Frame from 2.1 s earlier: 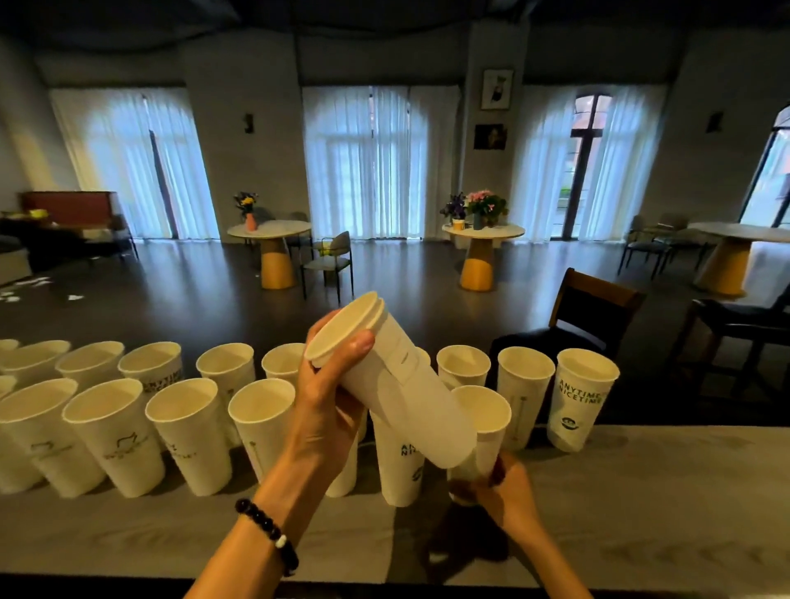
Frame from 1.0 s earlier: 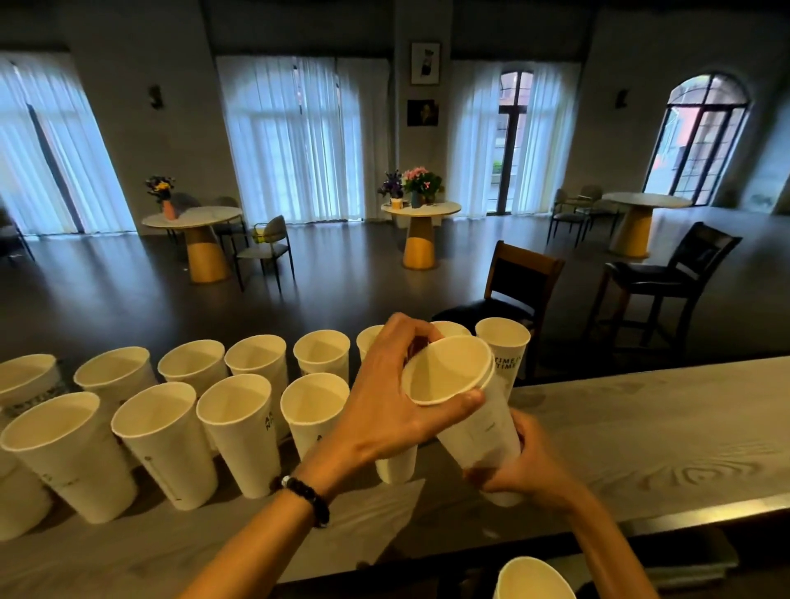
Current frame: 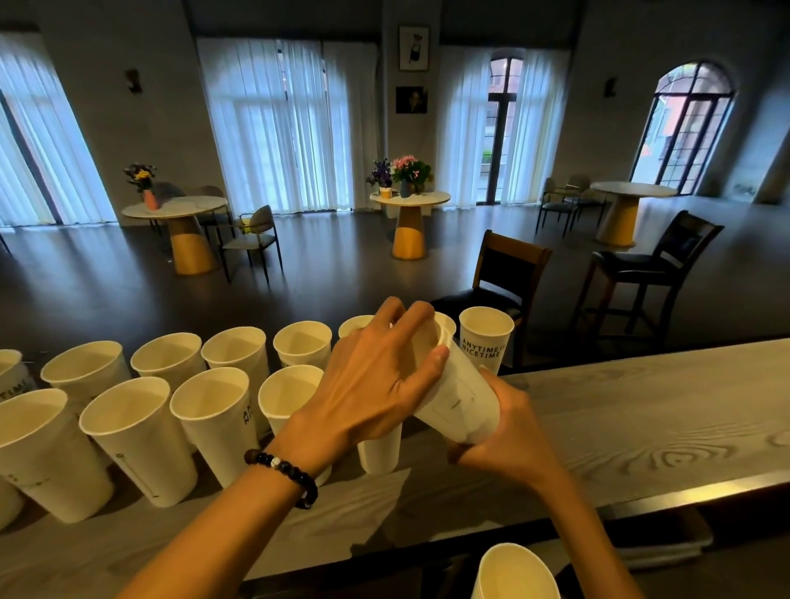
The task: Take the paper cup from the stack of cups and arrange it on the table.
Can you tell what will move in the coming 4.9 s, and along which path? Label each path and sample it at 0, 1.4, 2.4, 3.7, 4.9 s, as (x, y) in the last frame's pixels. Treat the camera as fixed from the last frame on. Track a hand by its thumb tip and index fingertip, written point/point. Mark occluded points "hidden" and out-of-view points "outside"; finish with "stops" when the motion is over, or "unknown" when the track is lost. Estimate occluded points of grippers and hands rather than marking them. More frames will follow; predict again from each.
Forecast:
tall stack of paper cups: (515, 574) (515, 574) (515, 574) outside outside
white paper cup: (442, 377) (568, 337) (452, 417) (433, 437) (433, 437)
white paper cup: (460, 401) (564, 376) (513, 394) (510, 416) (510, 416)
left hand: (448, 347)/(436, 316) (594, 327)/(572, 281) (474, 412)/(467, 381) (515, 598)/(523, 551) outside/(405, 473)
right hand: (444, 452)/(458, 372) (552, 423)/(563, 355) (494, 432)/(521, 393) outside/(540, 548) outside/(429, 524)

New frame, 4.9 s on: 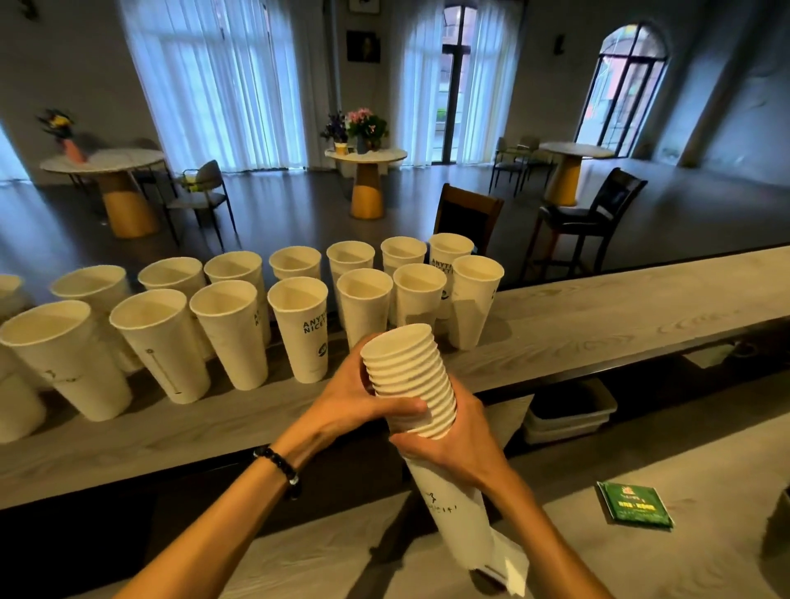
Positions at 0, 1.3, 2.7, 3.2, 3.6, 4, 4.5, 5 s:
tall stack of paper cups: (432, 438) outside hidden hidden hidden hidden hidden hidden
left hand: (421, 411)/(399, 339) outside unknown
right hand: (392, 436)/(418, 372) outside outside outside outside outside outside unknown

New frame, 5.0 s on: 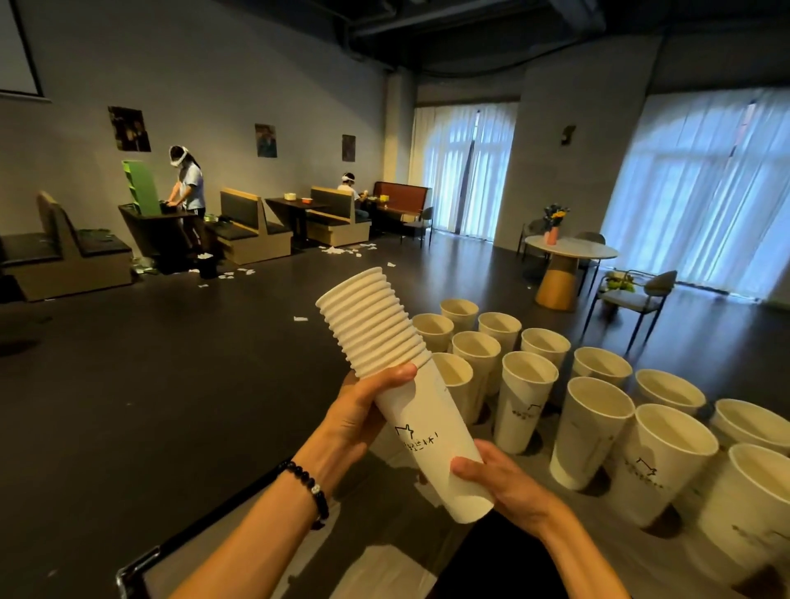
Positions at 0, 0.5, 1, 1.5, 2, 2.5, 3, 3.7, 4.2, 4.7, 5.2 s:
tall stack of paper cups: (405, 393) (350, 325) (367, 352) (463, 393) (564, 416) (497, 312) (495, 335) (724, 469) (604, 344) (578, 351) outside
white paper cup: hidden (491, 432) (495, 428) (507, 440) stops
white paper cup: hidden hidden hidden hidden hidden (613, 478) (591, 479) (690, 500) stops
white paper cup: hidden hidden hidden hidden hidden hidden hidden hidden (688, 533) (667, 522) (670, 530)
left hand: (421, 381)/(413, 352) (357, 314)/(357, 305) (380, 342)/(375, 328) (470, 370)/(471, 351) (609, 404)/(574, 365) (519, 303)/(499, 293) (505, 321)/(491, 313) (785, 464)/(734, 414) (643, 339)/(613, 326) (613, 336)/(580, 323) outside
right hand: (443, 470)/(429, 446) (465, 469)/(497, 419) (463, 461)/(497, 427) (516, 486)/(523, 480) (614, 485)/(551, 467) (574, 500)/(612, 456) (563, 509)/(593, 468) outside/(708, 515) (642, 550)/(688, 498) (629, 552)/(669, 505) outside

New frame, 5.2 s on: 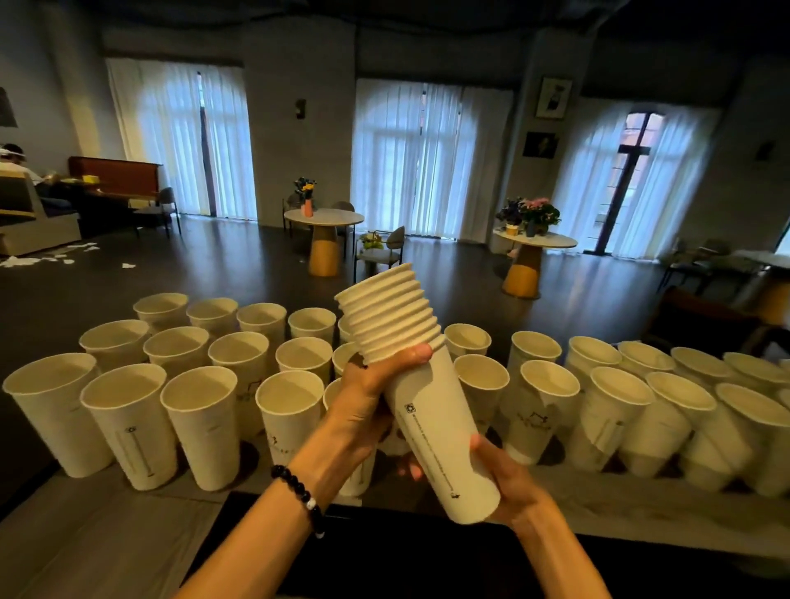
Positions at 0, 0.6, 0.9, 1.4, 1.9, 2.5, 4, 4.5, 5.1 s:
tall stack of paper cups: (420, 390) (373, 318) (344, 313) (362, 331) (522, 394) (426, 314) (540, 352) (519, 333) (672, 434)
white paper cup: hidden (420, 416) (437, 448) (418, 439) stops
white paper cup: hidden hidden hidden hidden hidden hidden (585, 455) (552, 451) (595, 458)
left hand: (439, 362)/(420, 336) (412, 338)/(387, 305) (354, 302)/(349, 283) (371, 311)/(361, 295) (564, 372)/(520, 336) (447, 302)/(413, 270) (584, 343)/(511, 314) (557, 315)/(475, 290) (749, 417)/(659, 364)
right hand: (469, 454)/(417, 432) (413, 462)/(434, 409) (412, 488)/(438, 431) (432, 489)/(444, 441) (537, 489)/(513, 441) (483, 503)/(489, 454) (580, 501)/(588, 436) (546, 493)/(550, 435) (707, 440)/(632, 437)

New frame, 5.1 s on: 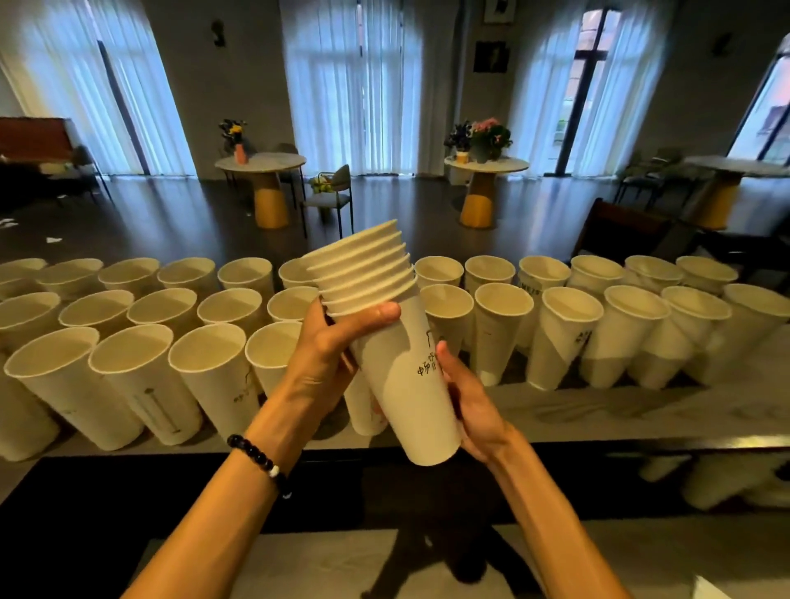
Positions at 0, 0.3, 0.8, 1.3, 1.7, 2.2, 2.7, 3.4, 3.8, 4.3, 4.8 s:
tall stack of paper cups: (389, 343) (393, 346) (275, 224) (285, 254) (378, 290) (560, 368) (439, 257) (547, 293) (682, 346) (633, 248) (636, 253)
white paper cup: hidden hidden hidden hidden hidden hidden hidden hidden hidden (672, 372) (625, 381)
left hand: (407, 315)/(386, 271) (403, 306)/(386, 262) (258, 183)/(280, 163) (263, 214)/(277, 202) (370, 241)/(369, 229) (606, 330)/(558, 283) (445, 220)/(404, 199) (576, 256)/(487, 226) (762, 275)/(647, 253) (682, 205)/(577, 189) (673, 205)/(583, 193)
right hand: (426, 345)/(387, 351) (431, 387)/(398, 383) (437, 419)/(449, 360) (429, 409)/(460, 359) (468, 419)/(489, 381) (589, 403)/(523, 398) (507, 434)/(542, 382) (536, 406)/(548, 371) (721, 352)/(614, 348) (614, 402)/(617, 345) (595, 420)/(597, 365)

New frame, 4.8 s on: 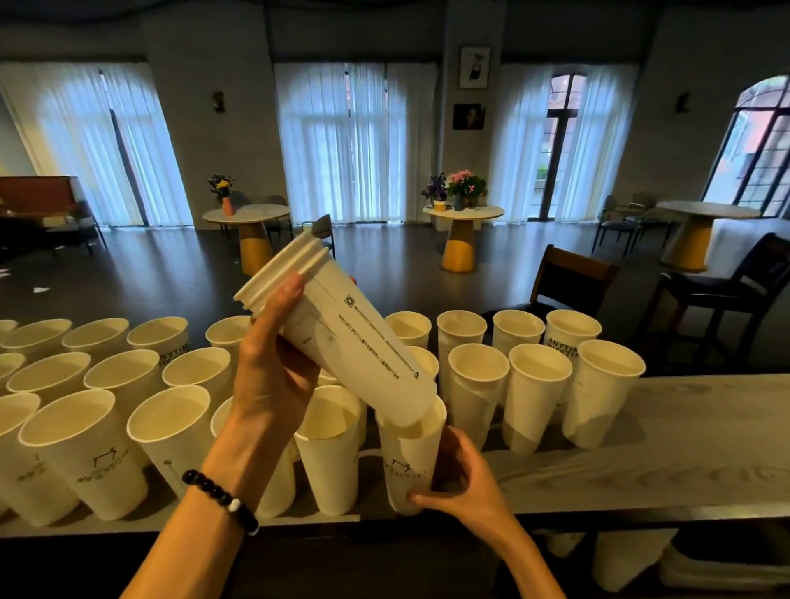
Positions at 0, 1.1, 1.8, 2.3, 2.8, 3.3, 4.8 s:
tall stack of paper cups: (338, 329) (446, 339) (538, 371) (619, 440) (553, 309) (539, 315) (632, 446)
white paper cup: (411, 457) (481, 457) stops
white paper cup: hidden hidden hidden hidden (564, 444) (561, 444) (615, 443)
left hand: (307, 288)/(315, 265) (451, 307)/(412, 276) (550, 316)/(504, 289) (690, 390)/(605, 337) (536, 264)/(530, 248) (514, 267)/(518, 253) (626, 347)/(596, 335)
right hand: (407, 499)/(431, 432) (476, 506)/(492, 438) (582, 451)/(571, 442) (654, 499)/(592, 447) (549, 489)/(581, 435) (547, 494)/(579, 438) (609, 482)/(647, 438)

